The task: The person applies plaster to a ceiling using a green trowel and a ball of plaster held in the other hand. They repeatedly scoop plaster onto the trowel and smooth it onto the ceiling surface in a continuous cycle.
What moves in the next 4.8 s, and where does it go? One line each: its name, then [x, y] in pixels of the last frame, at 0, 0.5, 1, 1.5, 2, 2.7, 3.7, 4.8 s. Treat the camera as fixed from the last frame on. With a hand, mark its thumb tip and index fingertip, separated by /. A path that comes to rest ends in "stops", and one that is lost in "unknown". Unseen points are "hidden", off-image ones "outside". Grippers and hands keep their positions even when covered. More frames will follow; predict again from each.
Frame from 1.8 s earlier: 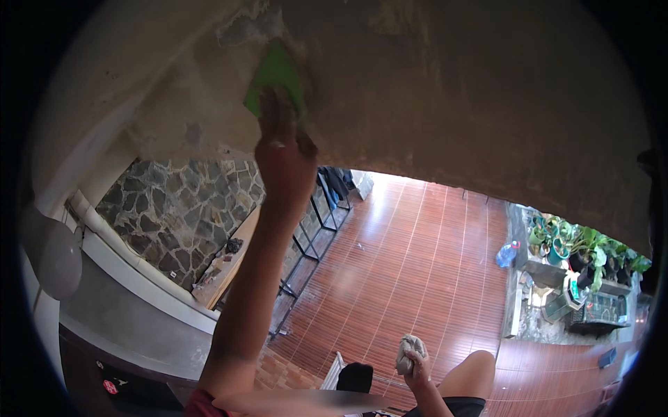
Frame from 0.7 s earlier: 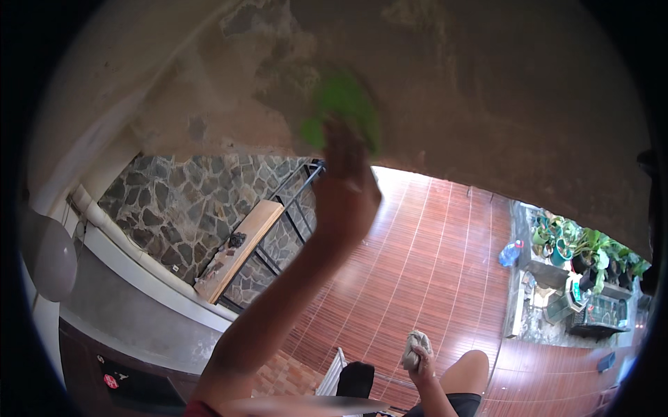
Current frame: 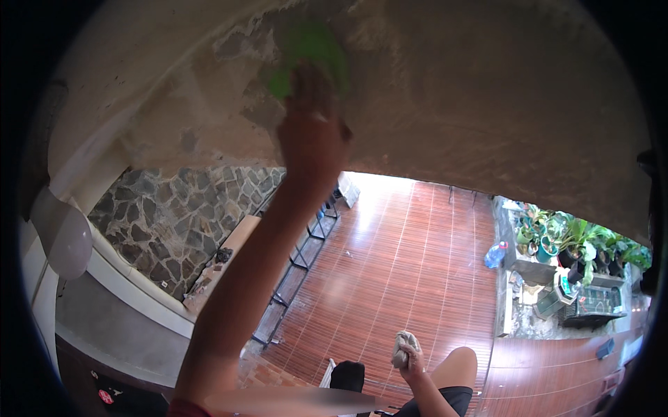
green plastic trowel: [310, 60] [392, 206] [396, 136] [360, 79] [368, 209] [360, 323] [247, 66] [260, 216]
small bag of grey plaster: [405, 350] [406, 350] [408, 350] [405, 349] [405, 353] [431, 346] [391, 374] [402, 368]
left hand: [330, 118]/[324, 73] [379, 236]/[398, 207] [400, 185]/[413, 151] [357, 142]/[376, 100] [350, 240]/[371, 219] [338, 314]/[353, 304] [244, 114]/[259, 76] [240, 236]/[222, 209]
right hand: [402, 346]/[404, 335] [405, 347]/[407, 335] [406, 344]/[408, 333] [403, 344]/[406, 333] [402, 348]/[405, 336] [431, 336]/[424, 325] [388, 363]/[382, 363] [401, 359]/[398, 353]

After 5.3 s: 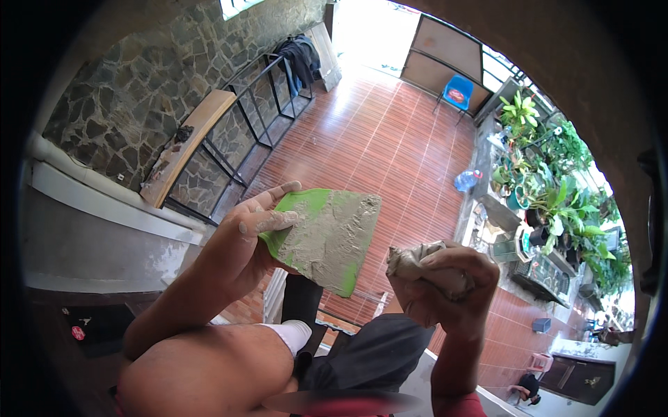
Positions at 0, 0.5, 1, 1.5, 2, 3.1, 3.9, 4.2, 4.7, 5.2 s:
green plastic trowel: [324, 238] [337, 252] [339, 259] [343, 262] [344, 268] [331, 259] hidden hidden hidden hidden
small bag of grey plaster: [430, 279] [404, 297] [399, 299] [405, 315] [408, 317] [468, 268] [344, 282] stops
left hand: [291, 211]/[301, 189] [309, 228]/[317, 201] [310, 233]/[319, 205] [313, 234]/[326, 206] [313, 243]/[329, 206] [285, 231]/[309, 188] unknown
right hand: [409, 290]/[425, 259] [381, 316]/[376, 298] [401, 319]/[374, 312] [390, 324]/[382, 287] [394, 321]/[385, 297] [452, 253]/[469, 238] [343, 278]/[336, 271] [345, 279]/[339, 272] stops

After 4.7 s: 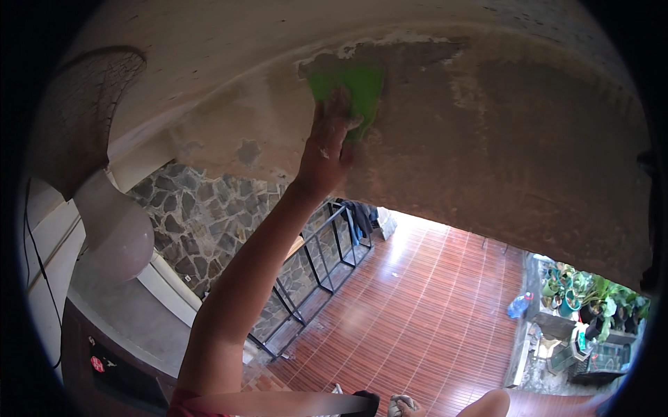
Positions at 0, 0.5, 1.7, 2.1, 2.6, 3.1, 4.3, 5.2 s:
green plastic trowel: [349, 94] [260, 111] [356, 128] [348, 72] [381, 124] [420, 60] [317, 109] [373, 82]
left hand: [344, 138]/[356, 118] [267, 136]/[240, 126] [340, 167]/[357, 152] [339, 117]/[353, 89] [362, 166]/[382, 146] [414, 117]/[442, 84] [312, 150]/[322, 124] [392, 126]/[383, 71]
right hand: [400, 401]/[396, 396] [401, 399]/[398, 394] [396, 400]/[392, 396] [401, 400]/[397, 396] [403, 401]/[398, 397] [409, 403]/[404, 399] [413, 390]/[410, 384] [411, 394]/[408, 387]

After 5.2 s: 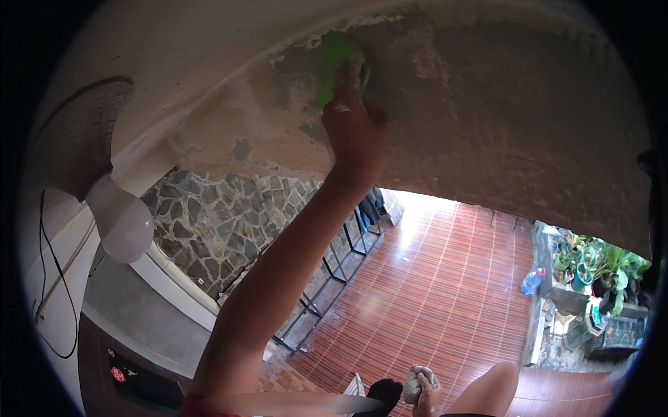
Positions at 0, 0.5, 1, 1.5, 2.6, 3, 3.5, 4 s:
green plastic trowel: [343, 68] [415, 64] [378, 234] [255, 166] [296, 86] [274, 79] [294, 108] [263, 75]
left hand: [367, 106]/[350, 57] [472, 123]/[460, 62] [346, 240]/[326, 198] [268, 187]/[250, 168] [290, 125]/[299, 92] [266, 118]/[269, 83] [276, 140]/[282, 108] [281, 97]/[261, 70]

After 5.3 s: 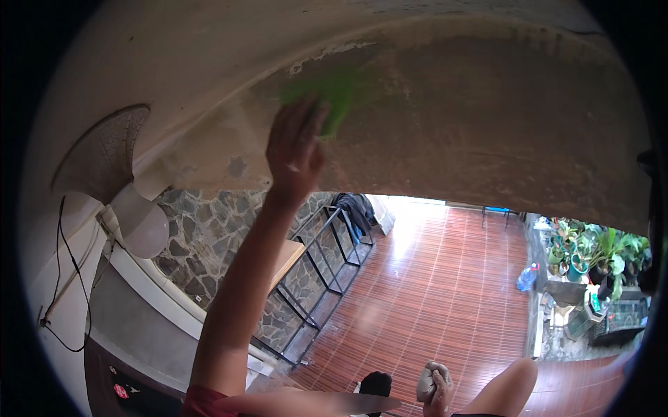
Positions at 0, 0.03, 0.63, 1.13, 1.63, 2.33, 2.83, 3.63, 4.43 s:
green plastic trowel: [324, 98] [314, 95] [320, 75] [305, 103] [318, 85] [354, 62] [350, 87] [353, 86] [235, 115]
left hand: [327, 136]/[345, 105] [313, 132]/[329, 101] [312, 116]/[324, 81] [293, 137]/[301, 102] [307, 126]/[316, 91] [347, 101]/[353, 59] [340, 126]/[346, 84] [340, 121]/[349, 80] [255, 119]/[233, 107]

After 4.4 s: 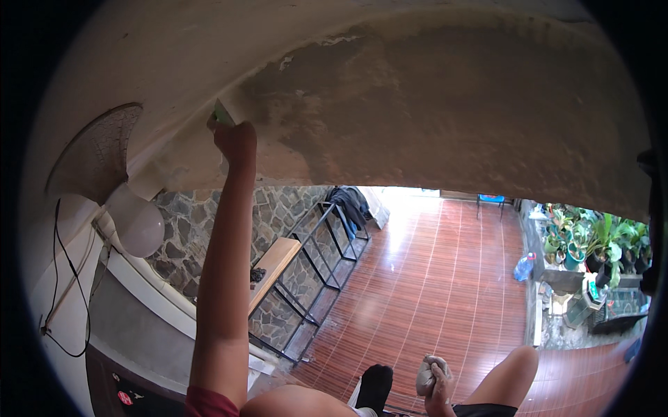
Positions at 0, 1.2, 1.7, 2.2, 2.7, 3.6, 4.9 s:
green plastic trowel: [221, 117] [326, 208] [285, 242] [389, 327] [403, 349] [404, 354] [404, 362]
small bag of grey plaster: [431, 375] [427, 377] [425, 372] [453, 358] [459, 340] [460, 350] [468, 339]
left hand: [241, 120]/[219, 109] [300, 208]/[307, 188] [283, 274]/[253, 249] [375, 314]/[383, 302] [390, 334]/[401, 317] [393, 338]/[408, 319] [387, 342]/[414, 322]
right hand: [434, 366]/[432, 359] [429, 367]/[427, 360] [426, 363]/[424, 355] [450, 359]/[457, 330] [453, 336]/[450, 319] [461, 348]/[450, 340] [470, 331]/[461, 315]

